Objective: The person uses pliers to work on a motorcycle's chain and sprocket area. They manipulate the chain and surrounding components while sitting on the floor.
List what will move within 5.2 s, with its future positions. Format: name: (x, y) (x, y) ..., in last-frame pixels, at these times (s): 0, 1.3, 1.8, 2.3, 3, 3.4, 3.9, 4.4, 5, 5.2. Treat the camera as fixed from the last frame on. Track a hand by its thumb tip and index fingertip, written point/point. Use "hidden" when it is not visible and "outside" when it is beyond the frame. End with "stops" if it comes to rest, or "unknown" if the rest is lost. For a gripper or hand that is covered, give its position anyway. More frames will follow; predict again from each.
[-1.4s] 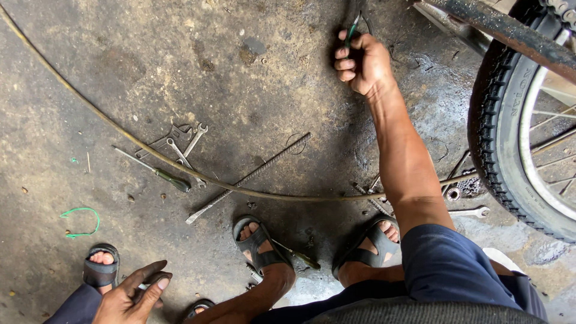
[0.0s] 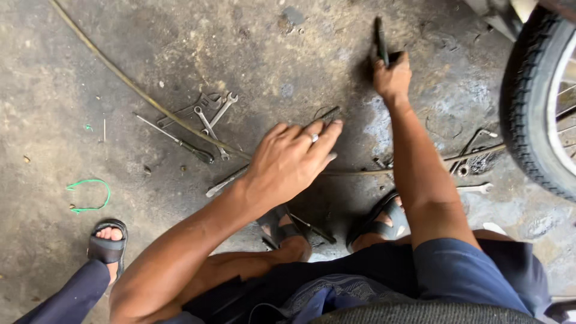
green-handled pliers: (382, 45) (364, 34) (363, 47) (355, 76) (383, 29) (387, 20) (381, 15) outside outside outside
right hand: (381, 55)/(394, 50) (359, 40)/(346, 65) (359, 53)/(358, 75) (347, 82)/(338, 91) (368, 34)/(365, 30) (383, 9)/(388, 0) (384, 1)/outside (392, 8)/outside (406, 4)/(395, 3) (405, 4)/outside

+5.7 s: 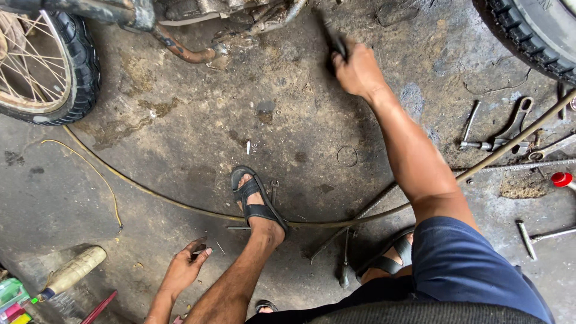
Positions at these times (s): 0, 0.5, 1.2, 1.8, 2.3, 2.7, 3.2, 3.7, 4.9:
green-handled pliers: (335, 40) (323, 35) (329, 31) (330, 31) (332, 16) (342, 15) (359, 33) (329, 30) (332, 16)
right hand: (334, 54)/(336, 34) (334, 55)/(320, 39) (337, 46)/(324, 36) (335, 34)/(332, 38) (335, 39)/(342, 43) (357, 23)/(358, 27) (371, 56)/(380, 37) (340, 46)/(324, 44) (336, 33)/(342, 13)

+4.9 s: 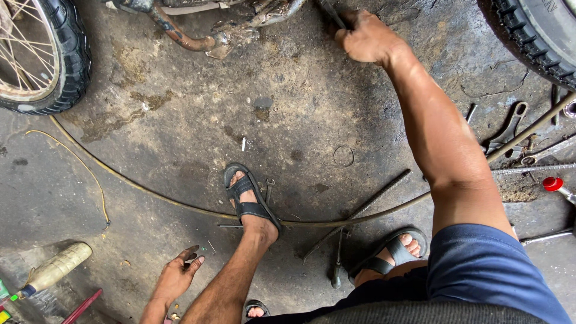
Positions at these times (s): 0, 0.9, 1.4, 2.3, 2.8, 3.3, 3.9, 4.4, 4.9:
green-handled pliers: (332, 14) (335, 17) (335, 15) (347, 18) (341, 18) (322, 31) (319, 22) (329, 38) (323, 29)
right hand: (336, 30)/(342, 12) (342, 37)/(332, 39) (342, 34)/(332, 19) (365, 19)/(364, 30) (363, 27)/(359, 17) (333, 48)/(318, 43) (333, 41)/(316, 30) (336, 51)/(333, 61) (330, 43)/(338, 44)

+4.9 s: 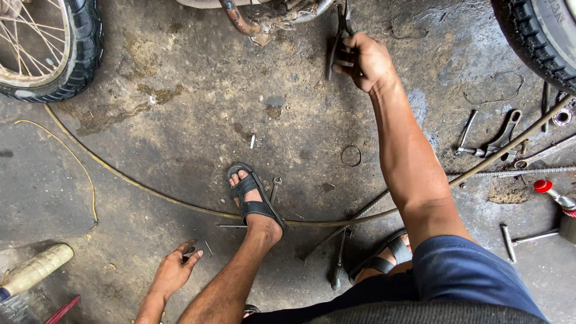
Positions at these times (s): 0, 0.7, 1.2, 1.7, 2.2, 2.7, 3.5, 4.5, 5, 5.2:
green-handled pliers: (343, 31) (341, 15) (334, 18) (321, 29) (305, 31) (346, 36) (331, 31) (355, 43) (350, 37) (347, 37)
left hand: (201, 252)/(196, 242) (200, 257)/(196, 247) (197, 252)/(194, 243) (185, 245)/(181, 236) (174, 233)/(169, 222) (190, 247)/(184, 237) (198, 252)/(192, 242) (196, 252)/(191, 242) (202, 261)/(197, 252) (206, 262)/(201, 252)
right hand: (348, 44)/(355, 46) (354, 17)/(335, 21) (340, 21)/(336, 24) (314, 35)/(312, 37) (302, 29)/(298, 23) (347, 56)/(334, 54) (332, 56)/(316, 40) (360, 61)/(363, 59) (356, 50)/(345, 49) (357, 52)/(344, 51)

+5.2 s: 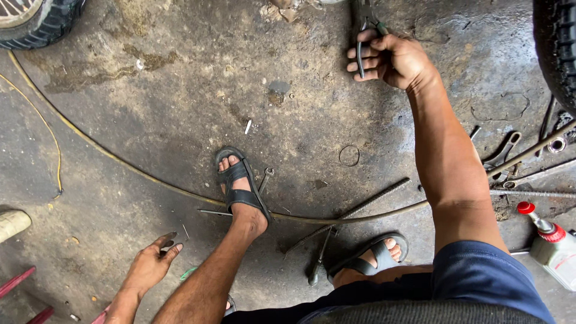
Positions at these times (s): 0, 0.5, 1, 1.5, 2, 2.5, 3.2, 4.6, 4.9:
green-handled pliers: (365, 25) (373, 16) (368, 13) (367, 19) (369, 19) (371, 15) (377, 16) (369, 15) (364, 10)
right hand: (373, 44)/(359, 40) (375, 29)/(375, 29) (361, 35)/(351, 33) (369, 37)/(347, 33) (369, 47)/(357, 43) (365, 33)/(360, 33) (403, 23)/(396, 31) (379, 42)/(364, 26) (375, 40)/(361, 24)

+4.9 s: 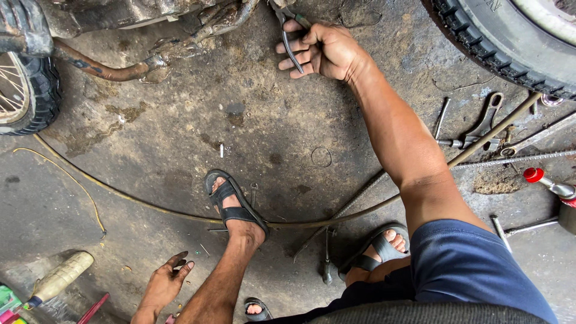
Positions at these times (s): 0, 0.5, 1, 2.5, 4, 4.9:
green-handled pliers: (284, 18) (285, 16) (288, 19) (290, 19) (289, 18) (300, 6)
right hand: (305, 42)/(287, 32) (302, 29)/(295, 36) (291, 39)/(289, 51) (299, 45)/(279, 35) (294, 39)/(294, 47) (321, 23)/(320, 4)

